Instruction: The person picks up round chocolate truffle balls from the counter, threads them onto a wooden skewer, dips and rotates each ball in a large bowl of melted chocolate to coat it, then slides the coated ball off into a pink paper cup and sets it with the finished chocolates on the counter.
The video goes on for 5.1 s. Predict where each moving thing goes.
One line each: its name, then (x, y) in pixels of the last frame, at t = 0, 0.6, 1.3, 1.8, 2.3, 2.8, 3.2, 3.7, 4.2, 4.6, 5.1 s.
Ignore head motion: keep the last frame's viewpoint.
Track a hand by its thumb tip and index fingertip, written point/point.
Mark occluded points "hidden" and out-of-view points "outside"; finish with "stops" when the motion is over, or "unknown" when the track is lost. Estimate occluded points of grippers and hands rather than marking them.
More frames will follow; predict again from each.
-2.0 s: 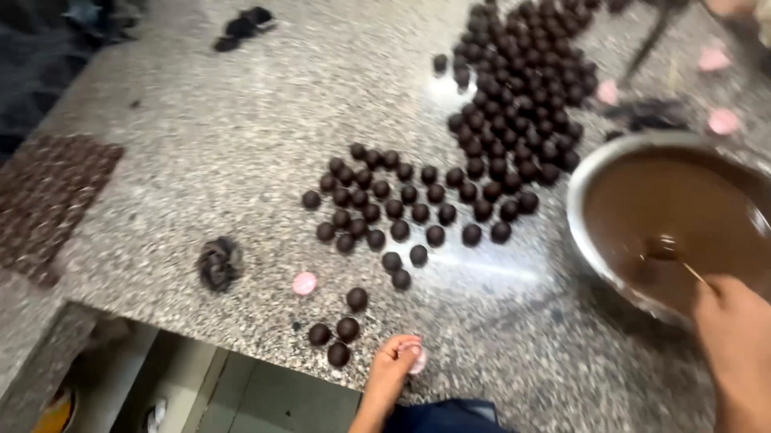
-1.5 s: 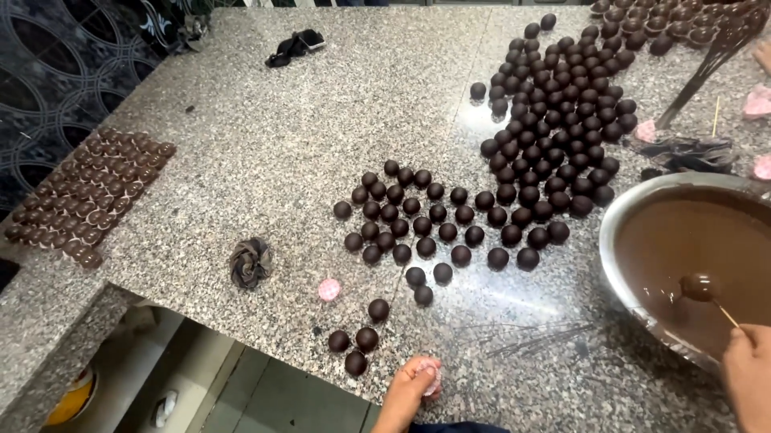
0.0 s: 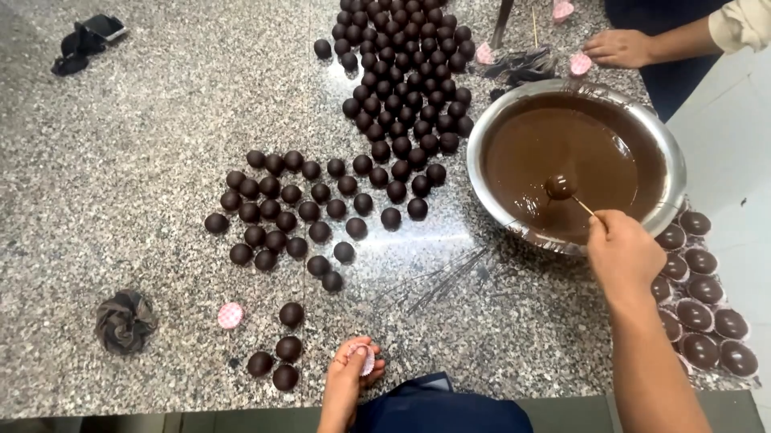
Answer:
wooden skewer: (584, 207) (584, 209) (588, 208) (583, 215) (576, 217) (567, 222) (557, 231) (445, 304) (405, 338) (398, 346) (356, 365)
chocolate-coated truffle ball: (559, 186) (560, 189) (567, 187) (562, 195) (555, 197) (544, 203) (533, 214) (412, 295) (377, 333) (368, 342) (318, 369)
pink paper cup: (363, 360) (365, 358) (366, 361) (360, 358) (361, 360) (362, 363) (367, 362) (386, 332) (379, 337) (373, 340) (320, 369)
left hand: (361, 349)/(368, 340) (362, 347)/(370, 339) (362, 349)/(369, 339) (361, 353)/(366, 339) (361, 360)/(364, 338) (361, 360)/(365, 340) (365, 357)/(369, 338) (361, 319)/(383, 309) (349, 322)/(374, 312) (341, 332)/(369, 318) (289, 365)/(316, 347)
right hand: (597, 218)/(598, 219) (598, 220)/(599, 221) (597, 223)/(599, 221) (596, 224)/(597, 223) (589, 227)/(591, 227) (579, 232)/(581, 231) (571, 244)/(573, 242) (467, 309)/(466, 300) (422, 344)/(421, 336) (412, 351)/(413, 344) (369, 367)/(372, 363)

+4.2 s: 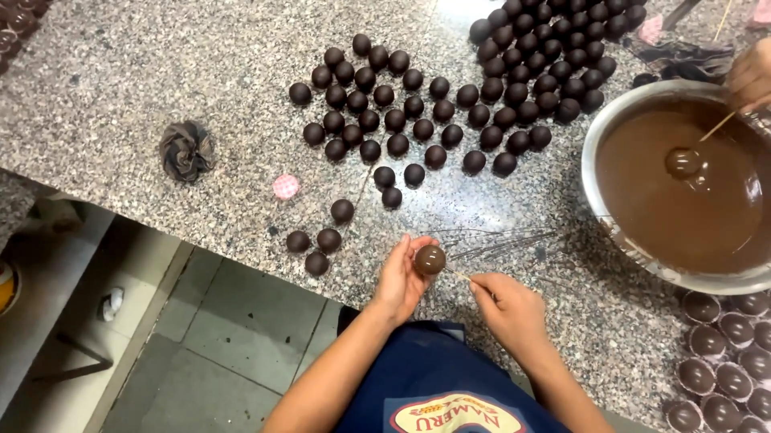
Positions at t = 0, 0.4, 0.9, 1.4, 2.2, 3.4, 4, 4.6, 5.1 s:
wooden skewer: (458, 274) (447, 278) (394, 279) (265, 271) (84, 214) (13, 118) (4, 120) stops
chocolate-coated truffle ball: (430, 259) (419, 262) (361, 266) (226, 266) (54, 215) outside outside stops
pink paper cup: (425, 263) (420, 264) (362, 267) (225, 268) (51, 216) outside outside stops
left hand: (402, 238)/(428, 240) (392, 244)/(421, 243) (332, 252)/(363, 247) (188, 264)/(221, 250) (59, 264)/(86, 254) outside/(0, 124) outside outside outside
right hand: (474, 286)/(475, 279) (460, 289)/(461, 283) (407, 286)/(409, 284) (275, 277)/(280, 277) (96, 218)/(101, 221) (17, 124)/(23, 118) (9, 122)/(18, 121) stops

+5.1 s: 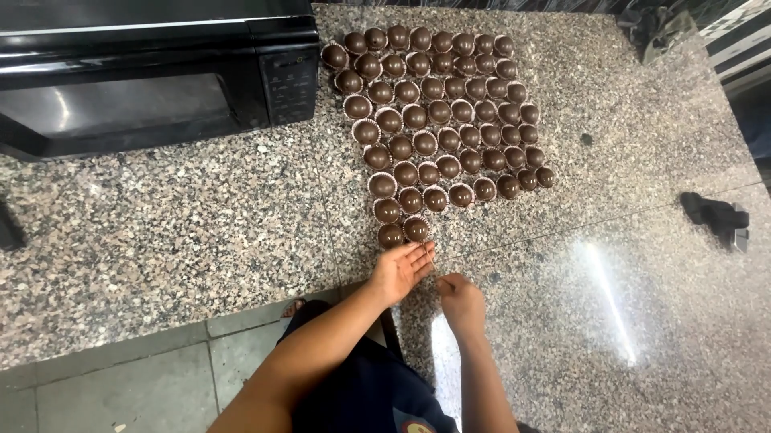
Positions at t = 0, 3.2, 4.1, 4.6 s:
wooden skewer: (436, 274) outside outside outside
left hand: (412, 244)/(423, 241) outside outside outside
right hand: (439, 283)/(441, 281) outside outside outside

